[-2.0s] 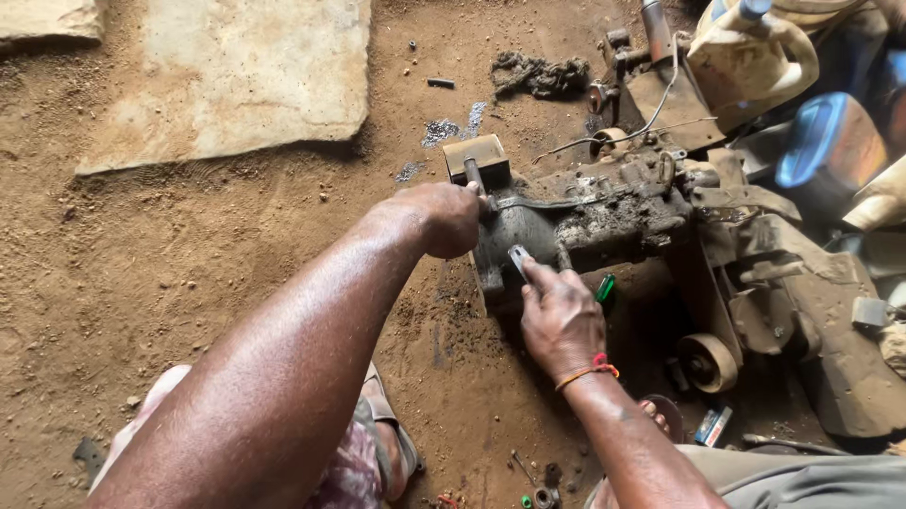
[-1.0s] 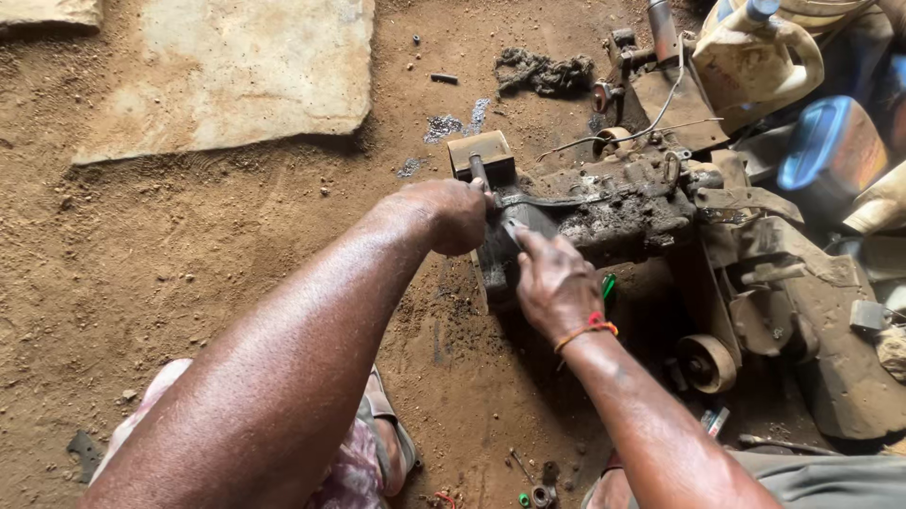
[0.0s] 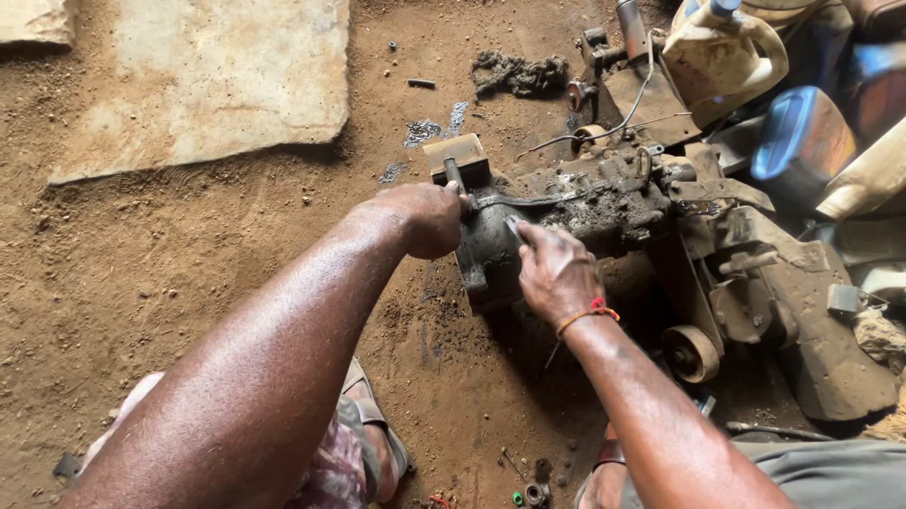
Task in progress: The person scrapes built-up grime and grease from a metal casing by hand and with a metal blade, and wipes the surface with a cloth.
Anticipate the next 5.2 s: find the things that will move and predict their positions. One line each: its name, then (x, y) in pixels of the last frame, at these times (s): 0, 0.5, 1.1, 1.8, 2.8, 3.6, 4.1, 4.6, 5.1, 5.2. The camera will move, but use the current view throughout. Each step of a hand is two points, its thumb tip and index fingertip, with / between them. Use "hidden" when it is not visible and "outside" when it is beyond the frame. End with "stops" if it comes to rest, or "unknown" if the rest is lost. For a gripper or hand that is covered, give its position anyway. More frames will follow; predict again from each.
long flat metal blade: (514, 226) (498, 242) (487, 240) (482, 277) (464, 263) (503, 228) (498, 222) (482, 232) (476, 242) (477, 242)
left hand: (438, 225)/(460, 211) (439, 227)/(456, 219) (440, 226)/(446, 232) (440, 231)/(452, 232) (446, 228)/(450, 229) (445, 224)/(446, 224) (438, 229)/(456, 218) (454, 234)/(446, 237) (445, 229)/(461, 217) (443, 225)/(467, 211)
right hand: (526, 250)/(521, 233) (510, 262)/(515, 247) (505, 262)/(495, 242) (505, 295)/(489, 273) (477, 280)/(469, 265) (509, 253)/(505, 227) (508, 245)/(500, 222) (497, 255)/(487, 235) (480, 251)/(473, 230) (481, 251)/(470, 226)

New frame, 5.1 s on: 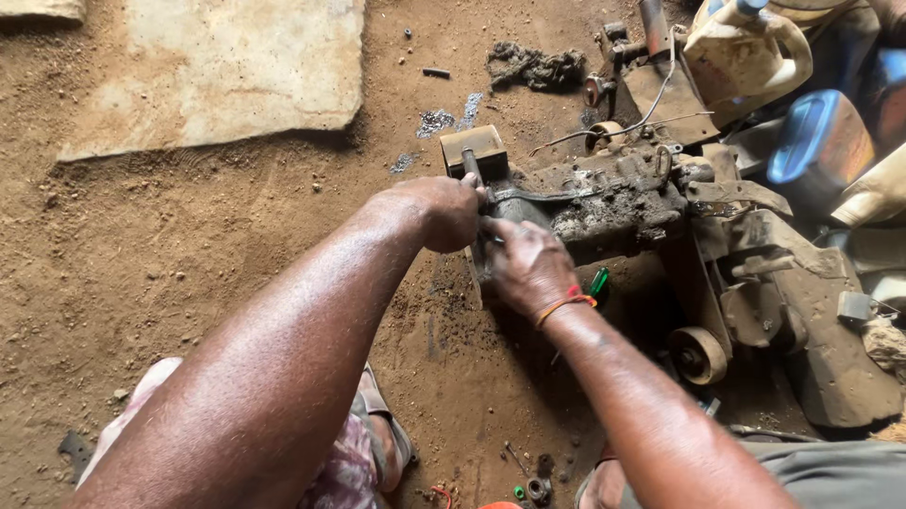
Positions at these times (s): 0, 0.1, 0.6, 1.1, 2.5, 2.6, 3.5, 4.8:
long flat metal blade: (488, 236) (490, 236) (504, 221) (502, 225) (556, 257) (560, 259) (592, 388) (545, 230)
left hand: (459, 221)/(474, 210) (457, 218)/(480, 205) (454, 224)/(470, 221) (459, 219)/(469, 214) (444, 220)/(486, 186) (445, 216)/(482, 195) (452, 220)/(474, 205) (461, 218)/(461, 217)
right hand: (492, 246)/(485, 224) (493, 245)/(483, 220) (518, 244)/(511, 221) (523, 239)/(515, 218) (531, 273)/(530, 253) (553, 267)/(553, 250) (562, 263)/(562, 252) (549, 236)/(547, 233)

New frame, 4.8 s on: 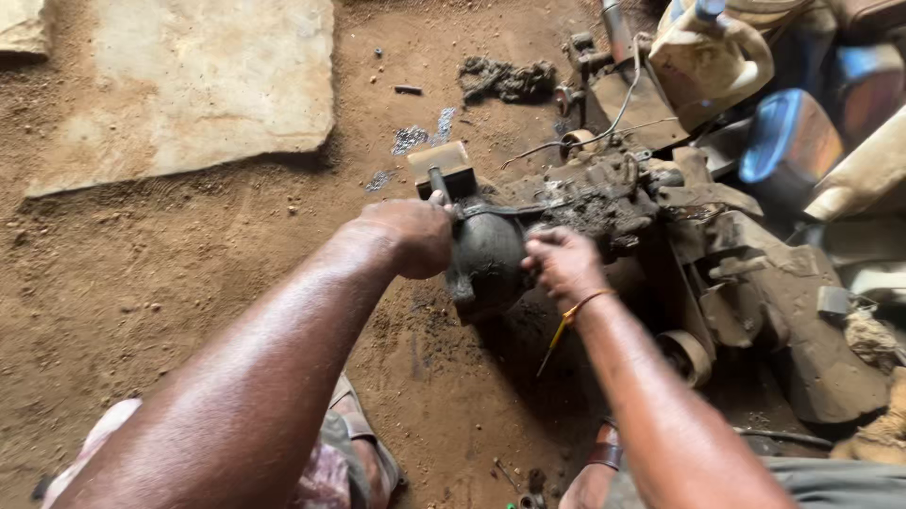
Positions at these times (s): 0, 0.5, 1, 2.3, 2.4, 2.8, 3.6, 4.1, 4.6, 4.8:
long flat metal blade: (527, 238) (561, 301) (599, 369) hidden hidden hidden hidden (618, 356) (616, 351) (603, 351)
left hand: (437, 232)/(439, 230) (431, 241)/(436, 229) (438, 230)/(448, 209) (427, 238)/(448, 214) (433, 226)/(454, 197) (432, 236)/(444, 222) (432, 244)/(439, 230) (424, 241)/(447, 205) (421, 240)/(441, 211) (425, 243)/(438, 213)
right hand: (530, 243)/(529, 240) (528, 247)/(526, 240) (547, 238)/(545, 231) (553, 252)/(551, 243) (551, 257)/(550, 247) (552, 261)/(553, 252) (557, 270)/(558, 258) (606, 248)/(607, 239) (609, 244)/(608, 238) (593, 247)/(592, 241)

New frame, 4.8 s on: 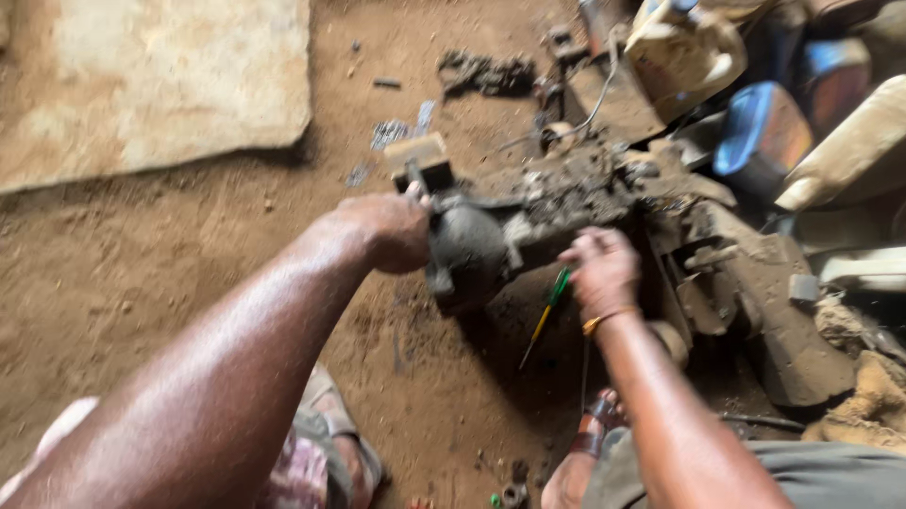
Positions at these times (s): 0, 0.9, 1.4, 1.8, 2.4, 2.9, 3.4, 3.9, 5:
long flat metal blade: (586, 346) (594, 345) (598, 335) (587, 315) (626, 308) (626, 307) (628, 316) (622, 316) (527, 202)
left hand: (410, 241)/(422, 211) (412, 239)/(437, 197) (410, 239)/(428, 200) (407, 243)/(432, 199) (409, 239)/(411, 228) (416, 236)/(419, 227) (417, 236)/(424, 212) (409, 240)/(425, 203) (416, 239)/(417, 230)
right hand: (576, 244)/(575, 238) (577, 233)/(578, 224) (594, 235)/(593, 230) (602, 224)/(603, 221) (595, 210)/(593, 209) (591, 210)/(588, 209) (592, 211)/(590, 209) (567, 210)/(563, 206) (541, 215)/(538, 213)

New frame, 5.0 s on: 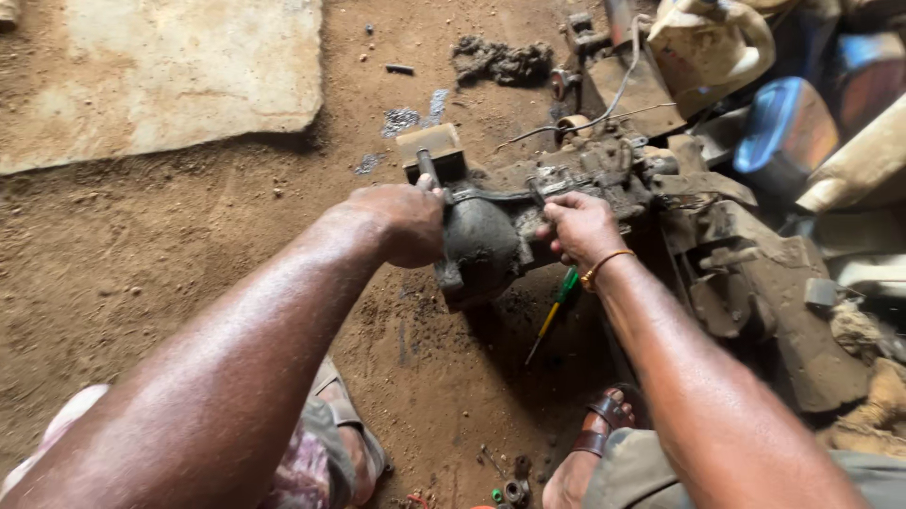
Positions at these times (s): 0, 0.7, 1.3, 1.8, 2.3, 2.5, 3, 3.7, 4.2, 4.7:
long flat metal blade: (539, 197) (583, 192) (580, 198) (586, 197) (562, 208) (571, 198) (574, 193) (591, 205) (684, 294) (688, 308)
left hand: (427, 231)/(428, 222) (423, 239)/(418, 227) (421, 231)/(424, 212) (422, 235)/(416, 231) (426, 238)/(421, 233) (423, 238)/(419, 232) (422, 243)/(421, 229) (425, 236)/(414, 235) (428, 240)/(429, 221) (425, 230)/(442, 188)
right hand: (553, 210)/(550, 208) (596, 204)/(591, 202) (593, 210)/(589, 205) (594, 210)/(595, 200) (573, 214)/(575, 207) (584, 209)/(581, 202) (589, 206)/(587, 196) (599, 211)/(592, 203) (615, 214)/(608, 214) (649, 217)/(634, 228)

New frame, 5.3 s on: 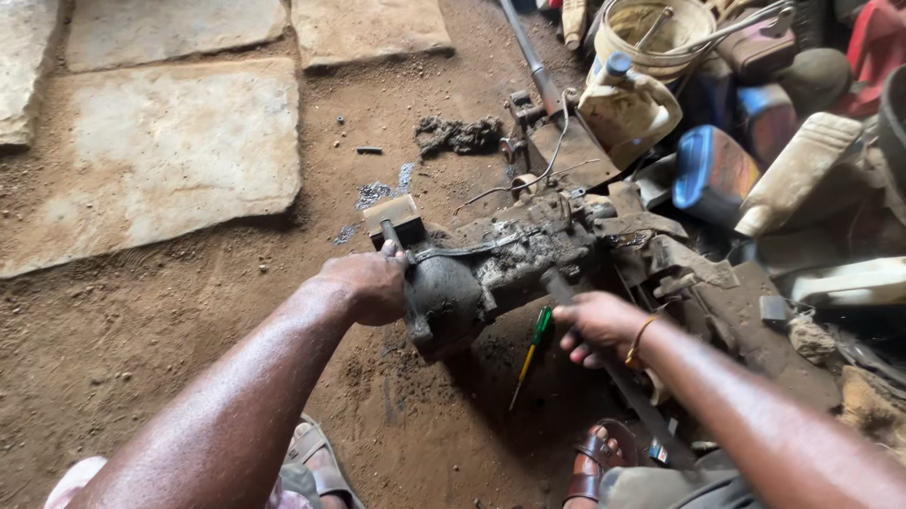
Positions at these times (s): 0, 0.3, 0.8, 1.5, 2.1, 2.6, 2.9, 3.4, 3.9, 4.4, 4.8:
long flat metal blade: (612, 365) (603, 350) (601, 354) (560, 277) (585, 358) (583, 335) (566, 355) (545, 253) (609, 335) (599, 335) (538, 258)
left hand: (397, 281)/(413, 244) (391, 290)/(393, 278) (395, 286)/(398, 258) (397, 275)/(394, 269) (400, 279)/(397, 276) (397, 285)/(395, 270) (397, 284)/(408, 251) (400, 286)/(413, 244) (404, 288)/(408, 255) (396, 286)/(394, 281) (397, 281)/(402, 262)
right hand: (562, 303)/(562, 313) (569, 299)/(569, 297) (576, 286)/(585, 273) (572, 293)/(581, 282) (540, 296)/(544, 292) (561, 278)/(561, 274) (539, 289)/(539, 289) (565, 273)/(568, 261) (557, 271)/(562, 261) (553, 272)/(555, 264) (552, 283)/(550, 272)

